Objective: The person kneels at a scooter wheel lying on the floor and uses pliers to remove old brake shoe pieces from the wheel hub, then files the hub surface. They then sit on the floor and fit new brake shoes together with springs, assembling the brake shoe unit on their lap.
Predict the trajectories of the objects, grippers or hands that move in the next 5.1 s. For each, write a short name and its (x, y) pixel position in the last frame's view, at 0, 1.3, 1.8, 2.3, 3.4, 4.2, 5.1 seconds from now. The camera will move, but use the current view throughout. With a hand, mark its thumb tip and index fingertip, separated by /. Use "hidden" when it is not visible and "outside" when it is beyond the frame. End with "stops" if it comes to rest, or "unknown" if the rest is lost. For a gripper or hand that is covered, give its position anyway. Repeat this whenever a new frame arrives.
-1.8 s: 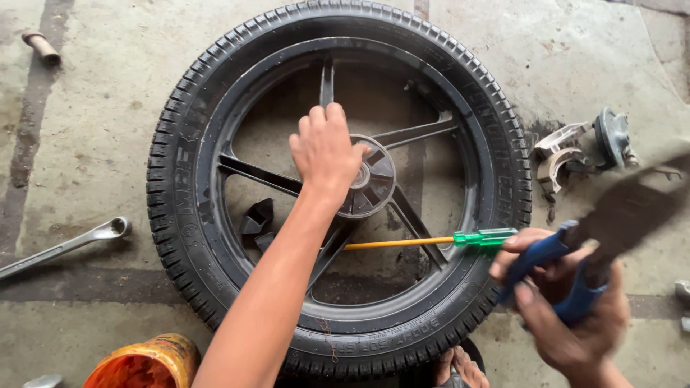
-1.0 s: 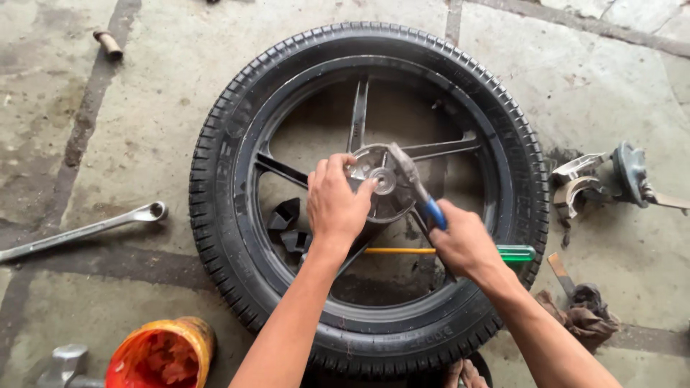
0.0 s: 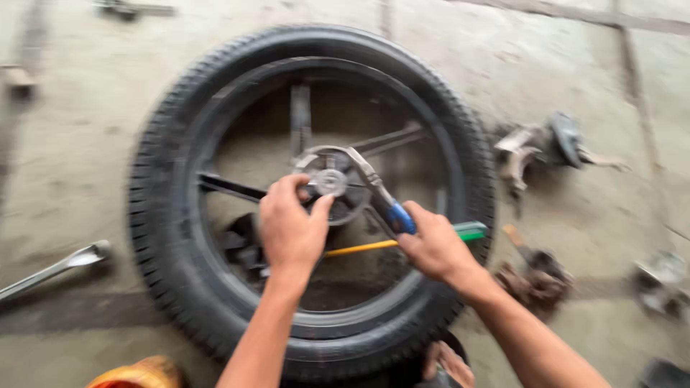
blue-handled pliers: (383, 196) (355, 291) (381, 287) (379, 256) (417, 262) stops
black rubber damper block: hidden hidden (397, 253) (363, 252) (351, 262) (343, 275) (356, 270)
left hand: (329, 198)/(306, 178) (371, 298)/(373, 280) (393, 297)/(410, 276) (393, 277)/(395, 261) (359, 277)/(349, 245) (353, 289)/(353, 252) (349, 283)/(351, 252)
right hand: (400, 239)/(401, 228) (546, 168)/(557, 152) (405, 270)/(394, 266) (392, 313)/(393, 277) (429, 299)/(418, 266) (439, 270)/(424, 255) (429, 298)/(414, 269)

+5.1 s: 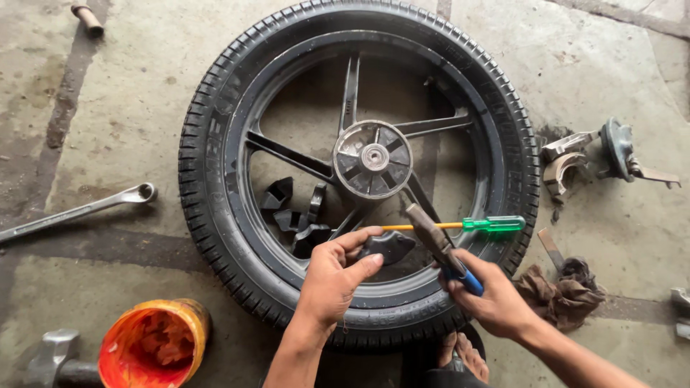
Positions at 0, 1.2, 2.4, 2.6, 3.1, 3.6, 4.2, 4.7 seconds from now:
blue-handled pliers: (442, 248) (445, 278) (409, 126) (406, 127) (406, 123) (414, 118) (402, 126) (407, 113)
black rubber damper block: (388, 248) (354, 146) (357, 150) stops
left hand: (381, 259)/(385, 231) (359, 150)/(353, 126) (351, 153)/(342, 142) (350, 154)/(342, 145) (344, 150)/(342, 144) (343, 154)/(340, 145) (341, 155)/(333, 145) (349, 154)/(332, 149)
right hand: (452, 289)/(441, 259) (467, 342)/(454, 322) (463, 134)/(428, 123) (459, 131)/(430, 121) (453, 130)/(428, 113) (452, 124)/(423, 114) (448, 126)/(424, 115) (444, 124)/(419, 113)

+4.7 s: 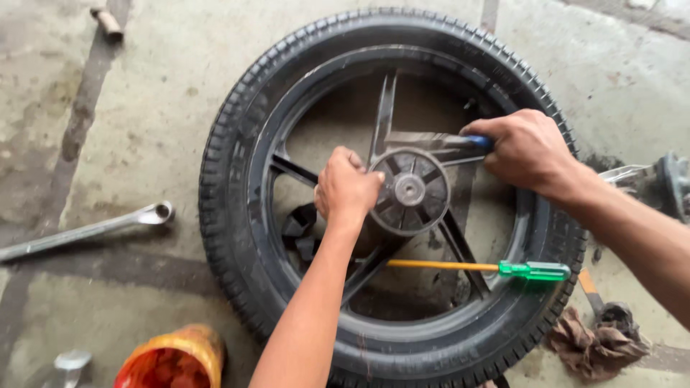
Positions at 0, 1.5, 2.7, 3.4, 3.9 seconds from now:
blue-handled pliers: (447, 141) hidden hidden hidden outside
worn black rubber damper: (299, 221) (323, 223) outside hidden hidden
left hand: (377, 176)/(359, 170) (332, 245)/(320, 209) (350, 231)/(342, 202) (343, 230)/(324, 210) (351, 267)/(338, 235)
right hand: (484, 151)/(456, 137) (517, 355)/(521, 323) (582, 369)/(554, 341) outside/(496, 360) (461, 307)/(428, 299)

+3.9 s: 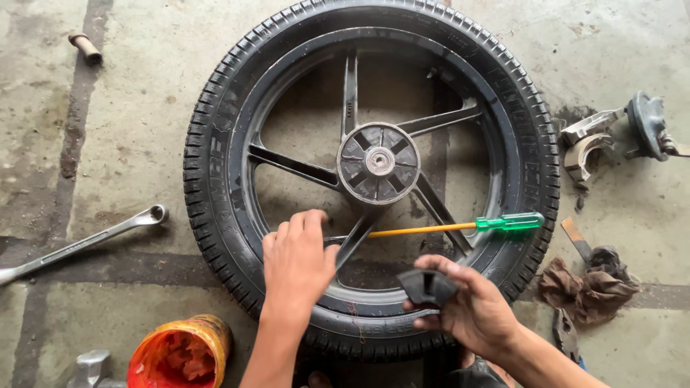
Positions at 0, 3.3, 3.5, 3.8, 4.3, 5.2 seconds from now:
orange and purple rag: hidden outside (243, 387) (444, 287) (421, 303) (438, 252)
left hand: (339, 243)/(323, 215) outside (271, 372)/(263, 352) (384, 328)/(386, 318) (367, 282)/(393, 225) (460, 290)/(461, 271)

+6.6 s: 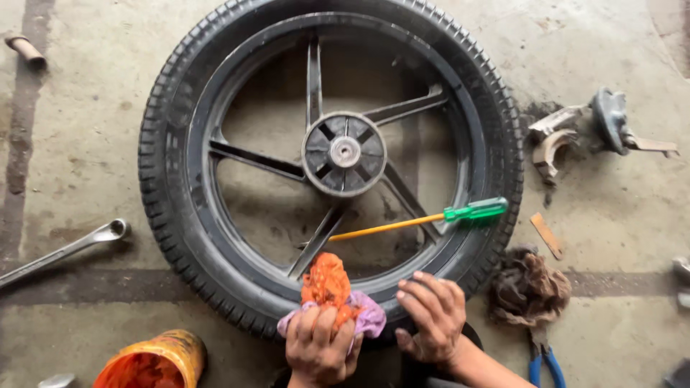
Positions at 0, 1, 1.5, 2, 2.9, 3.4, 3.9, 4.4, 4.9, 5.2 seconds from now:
spoked wheel with black tyre: (336, 162) (313, 60) stops
orange and purple rag: (332, 302) (323, 293) (295, 313) (278, 333) (287, 335) (275, 328) (245, 343) (253, 332) (245, 342) (233, 344)
round brake backing plate with lever: (610, 122) (616, 125) (407, 276) (323, 258) stops
curved silver brake shoe: (555, 120) (555, 120) (555, 120) (555, 120) (493, 170) (397, 274) stops
curved silver brake shoe: (549, 152) (549, 152) (549, 152) (549, 152) (491, 196) (373, 283) stops
small dark brake spring: hidden (548, 198) (548, 198) (548, 198) (548, 198) (548, 198) (548, 198) (548, 198) (549, 184) (521, 240)
left hand: (364, 327)/(351, 314) (305, 307)/(314, 293) (258, 330)/(282, 309) (235, 338)/(260, 315) (234, 340)/(251, 317) (223, 345)/(237, 320) (201, 361)/(214, 336) (223, 356)/(231, 332) (206, 365)/(211, 341) (202, 361)/(208, 337)
right hand: (394, 320)/(402, 284) (598, 158)/(631, 147) (456, 277)/(444, 272) (548, 171)/(585, 118) (493, 207)/(490, 199) (550, 184)/(553, 167) (570, 200)/(576, 181) (464, 301)/(462, 286) (532, 181)/(538, 173) (563, 212)/(563, 194)

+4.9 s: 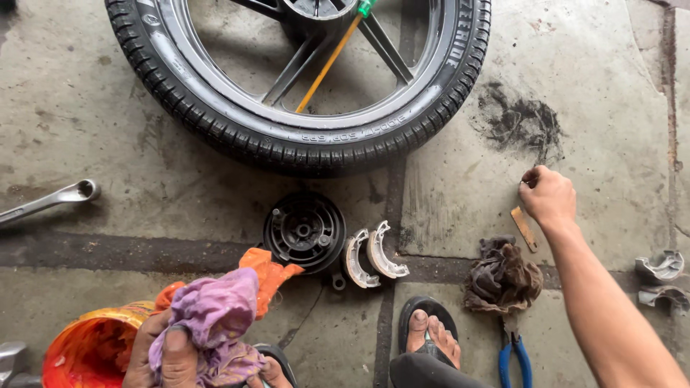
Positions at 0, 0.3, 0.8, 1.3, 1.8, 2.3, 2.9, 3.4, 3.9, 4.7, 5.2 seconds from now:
orange and purple rag: (219, 316) (214, 314) (239, 285) (222, 307) (209, 322) stops
round brake backing plate with lever: (304, 232) (304, 232) (304, 232) (304, 232) (304, 232) (298, 261) stops
curved silver brake shoe: (382, 254) (382, 254) (382, 254) (382, 254) (382, 254) (382, 254) (382, 254) (382, 254) (378, 252) (423, 290) (403, 309)
small dark brake spring: (529, 180) (500, 232) (449, 320) hidden hidden hidden (389, 262) (387, 263) hidden hidden hidden
small dark brake spring: hidden hidden hidden hidden hidden (286, 218) hidden hidden (299, 217) (357, 283) (378, 283)
left hand: (175, 337)/(182, 314) (172, 332)/(180, 310) (209, 305)/(219, 286) (202, 315)/(193, 299) (329, 286)/(299, 205) (325, 294)/(288, 220) (292, 213)/(274, 217) (301, 213)/(283, 219) (293, 214)/(288, 221) (363, 291)/(360, 277) (375, 290)/(370, 275)
right hand: (514, 175)/(520, 169) (543, 199)/(545, 181) (446, 315)/(446, 301) (373, 271)/(372, 255) (348, 271)/(358, 257) (349, 271)/(352, 253) (390, 268)/(390, 256) (388, 269)/(388, 256) (378, 255)/(379, 241) (438, 291)/(406, 255) (405, 274)/(382, 269)

